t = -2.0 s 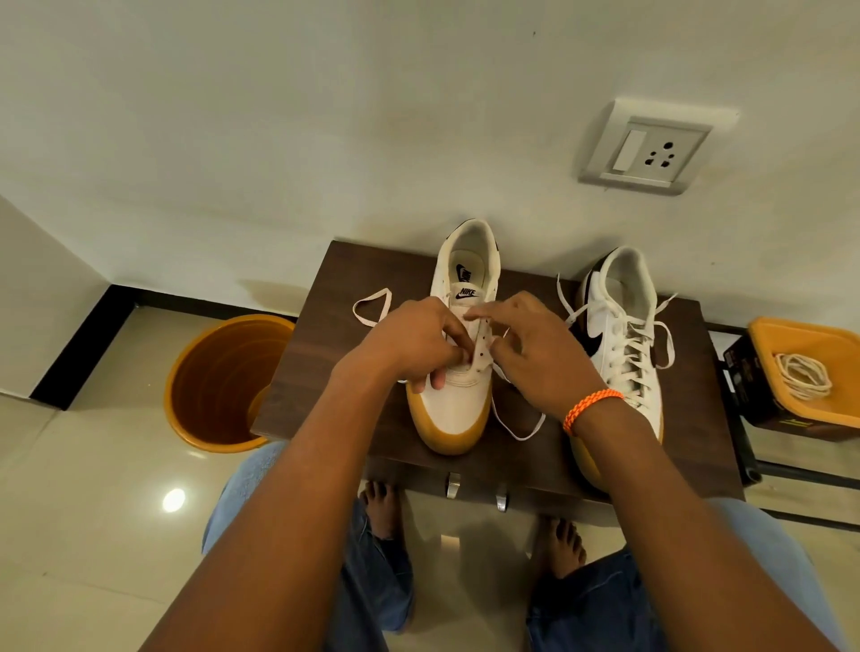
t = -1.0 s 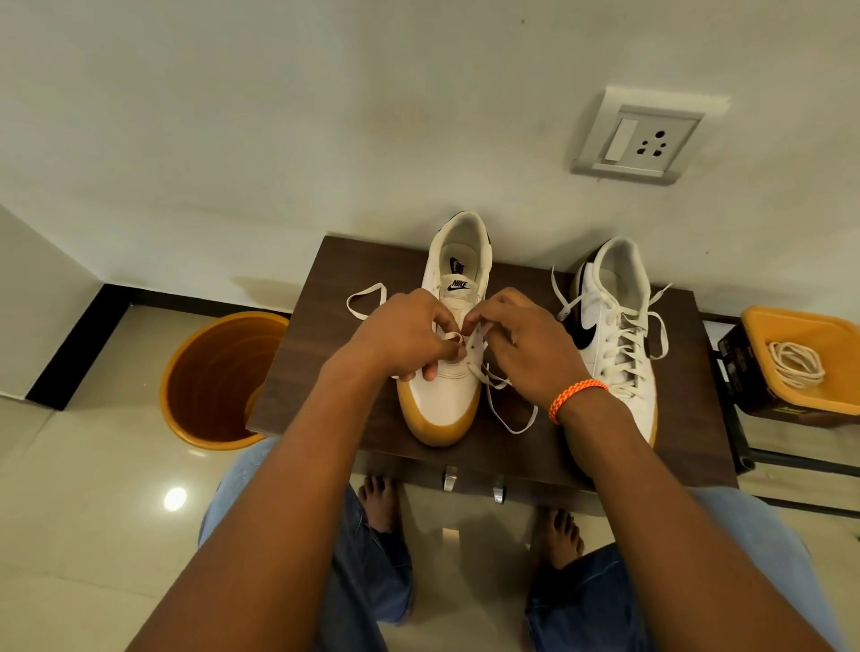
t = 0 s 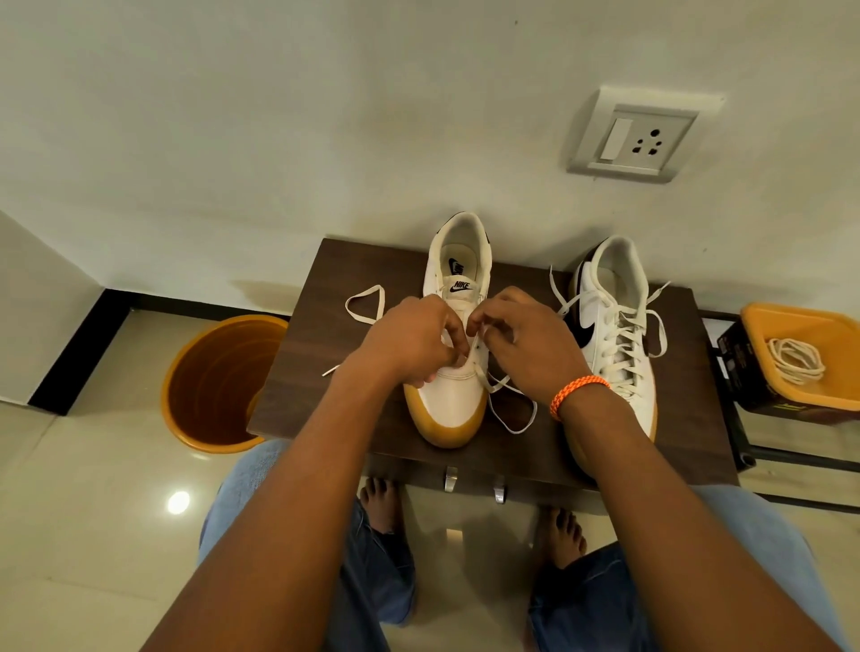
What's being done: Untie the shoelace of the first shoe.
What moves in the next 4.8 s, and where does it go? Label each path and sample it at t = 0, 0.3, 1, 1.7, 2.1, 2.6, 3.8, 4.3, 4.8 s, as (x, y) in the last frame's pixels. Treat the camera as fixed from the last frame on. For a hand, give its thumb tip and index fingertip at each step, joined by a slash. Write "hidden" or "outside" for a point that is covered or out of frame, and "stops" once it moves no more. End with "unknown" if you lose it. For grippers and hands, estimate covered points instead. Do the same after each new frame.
white shoelace: (456, 341) (434, 317) (442, 322) (443, 323) (456, 343) (438, 318) (391, 316) stops
left hand: (460, 356)/(464, 354) (442, 302)/(449, 306) (446, 307)/(456, 318) (444, 319)/(459, 328) (462, 351)/(473, 347) (439, 304)/(448, 313) (461, 347)/(465, 347) (464, 352)/(470, 348) (464, 342)/(462, 342)

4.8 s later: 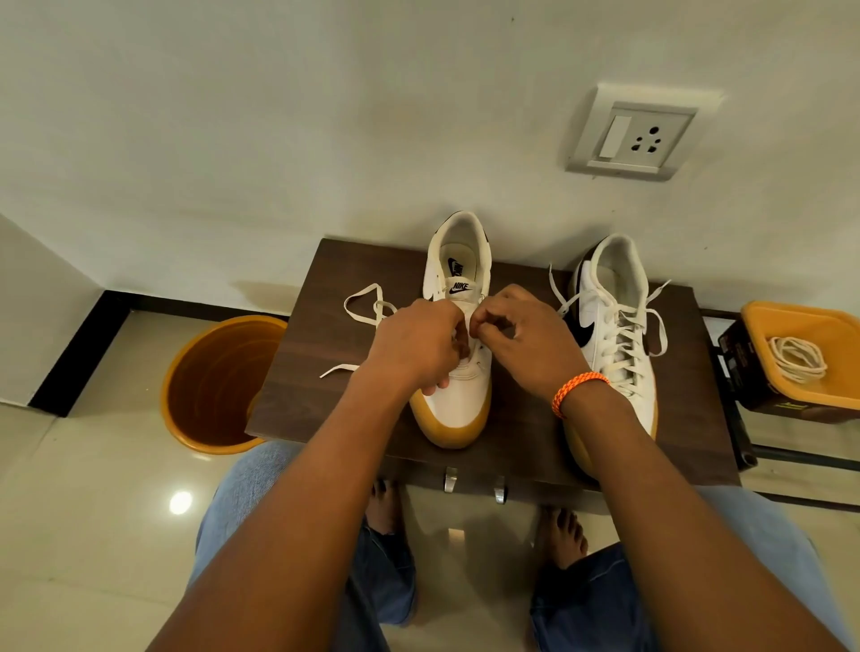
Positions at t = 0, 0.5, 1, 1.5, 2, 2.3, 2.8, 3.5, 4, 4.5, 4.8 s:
white shoelace: (384, 315) (374, 311) (376, 332) (389, 341) (361, 320) (426, 321) (439, 313) (437, 307) (427, 309) (427, 315) (418, 311)
left hand: (463, 342)/(461, 342) (457, 290)/(455, 295) (261, 237)/(263, 240) (404, 299)/(403, 297) (448, 336)/(422, 336) (442, 332)/(422, 343) (441, 335)/(425, 346) (436, 333)/(426, 342) stops
right hand: (476, 321)/(469, 329) (477, 321)/(468, 328) (477, 320)/(463, 324) (444, 333)/(446, 332) (444, 334)/(444, 340) (467, 314)/(465, 325) (444, 339)/(445, 344) (444, 342)/(453, 331) (438, 322)/(445, 309) (446, 323)/(455, 322) (435, 316)/(441, 295)

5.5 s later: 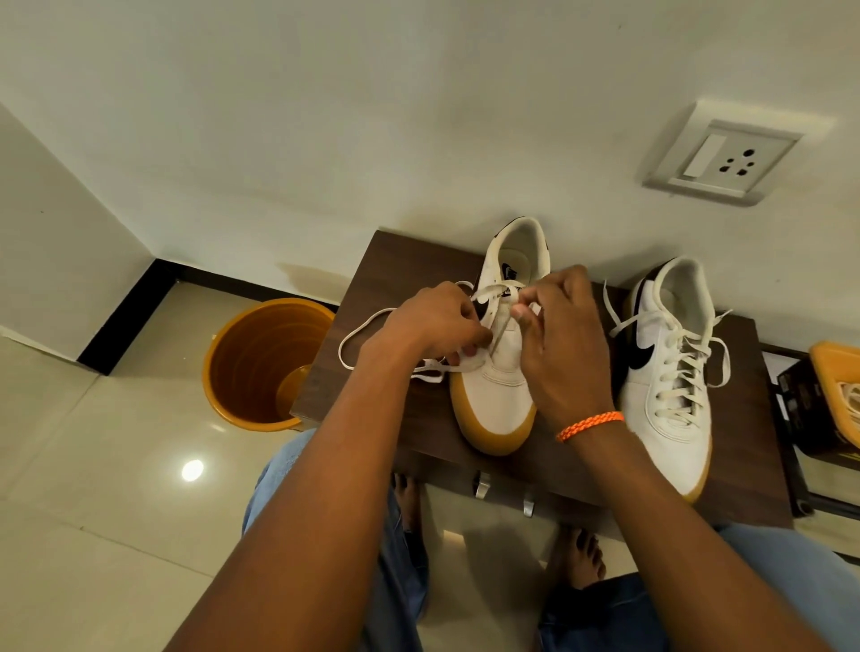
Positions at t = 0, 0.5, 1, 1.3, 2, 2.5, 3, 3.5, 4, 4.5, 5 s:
white shoelace: (481, 304) (480, 320) (486, 307) (482, 322) (483, 316) (485, 307) (480, 314) (477, 315) (479, 312) (478, 310) (426, 318)
left hand: (485, 335)/(478, 342) (490, 340)/(477, 346) (487, 341)/(478, 346) (487, 340)/(478, 347) (487, 342)/(479, 347) (486, 339)/(477, 344) (484, 340)/(479, 345) (483, 342)/(477, 345) (483, 337)/(478, 346) (488, 334)/(476, 345) (412, 282)/(425, 281)
right hand: (516, 305)/(519, 301) (496, 343)/(500, 336) (494, 346)/(502, 335) (495, 340)/(502, 336) (495, 343)/(501, 343) (501, 315)/(508, 302) (509, 333)/(513, 332) (492, 351)/(501, 340) (511, 349)/(513, 328) (532, 338)/(537, 324) (482, 276)/(464, 273)

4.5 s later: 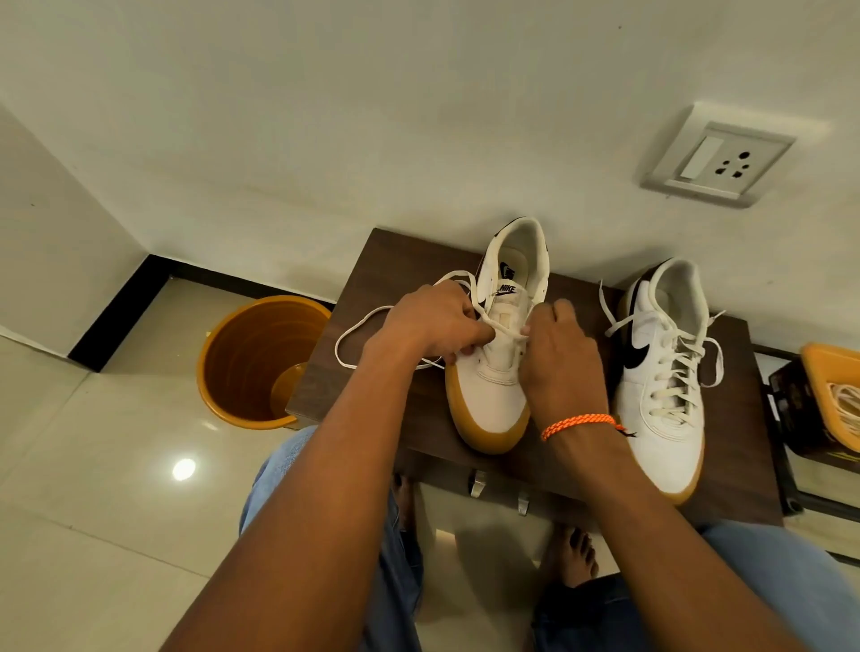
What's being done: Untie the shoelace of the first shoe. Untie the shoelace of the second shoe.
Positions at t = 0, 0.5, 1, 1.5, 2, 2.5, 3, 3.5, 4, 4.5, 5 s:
white sneaker with tan sole: (500, 339) (501, 334) (501, 334) (501, 334) (501, 334) (501, 334) (501, 334) (501, 334) (501, 343) (464, 340) (437, 326)
white shoelace: (476, 309) (421, 314) (401, 338) (378, 360) (362, 332) (267, 293) (258, 352) (293, 372) stops
left hand: (486, 333)/(473, 343) (410, 280)/(423, 279) (359, 364)/(368, 290) (357, 334)/(377, 328) (383, 353)/(380, 310) (274, 296)/(272, 285) (251, 341)/(250, 327) (286, 294)/(288, 286) (491, 300)/(470, 276) (466, 315)/(463, 303) (450, 264)/(437, 234)
right hand: (529, 337)/(535, 323) (480, 274)/(463, 271) (436, 361)/(438, 285) (384, 351)/(381, 314) (371, 328)/(365, 329) (298, 300)/(293, 287) (283, 334)/(276, 331) (308, 295)/(300, 294) (508, 310)/(537, 274) (471, 322)/(484, 306) (483, 299)/(508, 284)

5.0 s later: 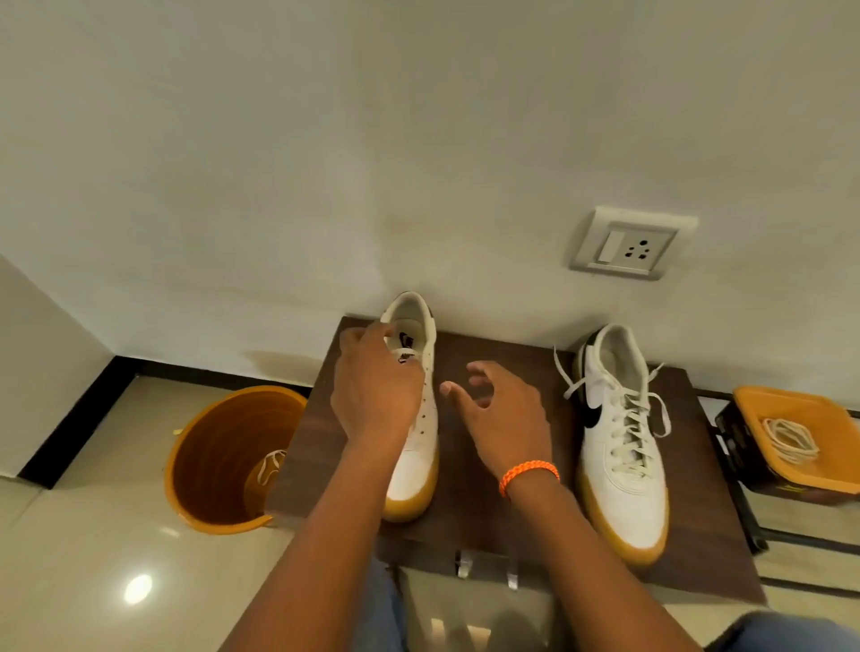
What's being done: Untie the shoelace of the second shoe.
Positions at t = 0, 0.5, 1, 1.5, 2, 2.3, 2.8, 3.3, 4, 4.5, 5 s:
white sneaker with tan sole: (621, 444) (618, 446) (575, 446) (565, 446) stops
white shoelace: (630, 419) (630, 419) (630, 419) (587, 410) (594, 410) (596, 410) (597, 410) (596, 410) (603, 404) (599, 409) (594, 412)
left hand: (413, 352)/(399, 326) (636, 412)/(613, 415) (588, 411)/(568, 402) (544, 370)/(533, 342) (544, 378)/(564, 377) (572, 383)/(563, 377) (551, 388)/(557, 362) (556, 387)/(560, 357) (554, 385)/(557, 359) stops
right hand: (445, 382)/(468, 364) (646, 429)/(653, 433) (582, 421)/(591, 419) (572, 394)/(572, 394) (577, 392)/(572, 389) (575, 384)/(581, 402) (586, 378)/(581, 388) (577, 383)/(565, 392) (619, 366)/(608, 360) (607, 367)/(606, 380) (572, 385)/(569, 390)

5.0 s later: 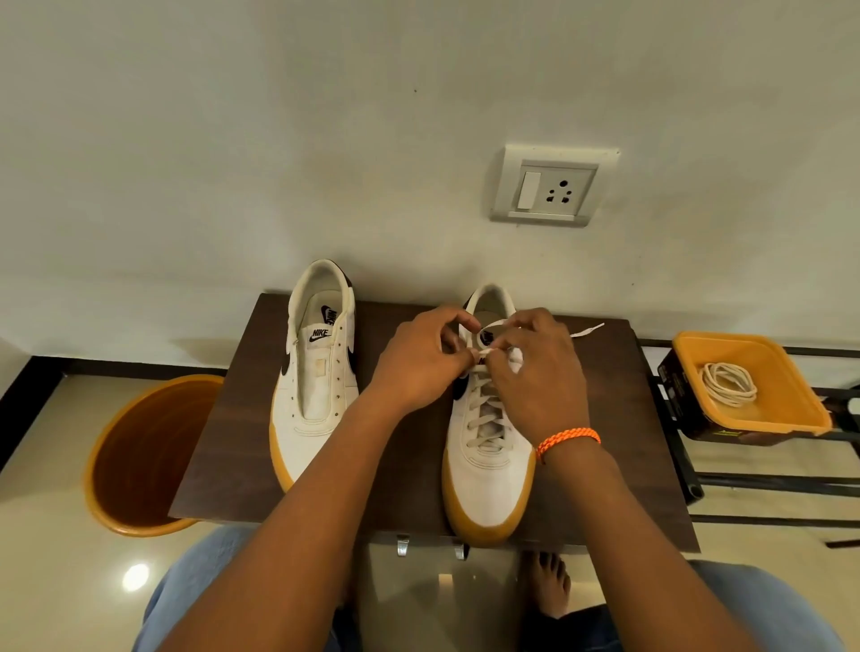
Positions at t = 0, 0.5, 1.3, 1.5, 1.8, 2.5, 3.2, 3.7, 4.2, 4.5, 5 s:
left hand: (476, 352)/(479, 328) (504, 353)/(492, 354) (498, 348)/(499, 353) (499, 349)/(500, 359) (480, 330)/(490, 351) (482, 323)/(492, 335) (502, 338)/(507, 337) (520, 345)/(524, 347) (497, 288)/(499, 304) (419, 304)/(430, 317) (519, 336)/(513, 336)
right hand: (493, 348)/(491, 353) (563, 296)/(551, 302) (524, 357)/(502, 333) (529, 356)/(505, 337) (534, 359)/(505, 341) (520, 360)/(508, 359) (538, 354)/(519, 360) (537, 350)/(522, 355) (542, 355)/(518, 332) (538, 351)/(516, 341) (512, 382)/(518, 346)

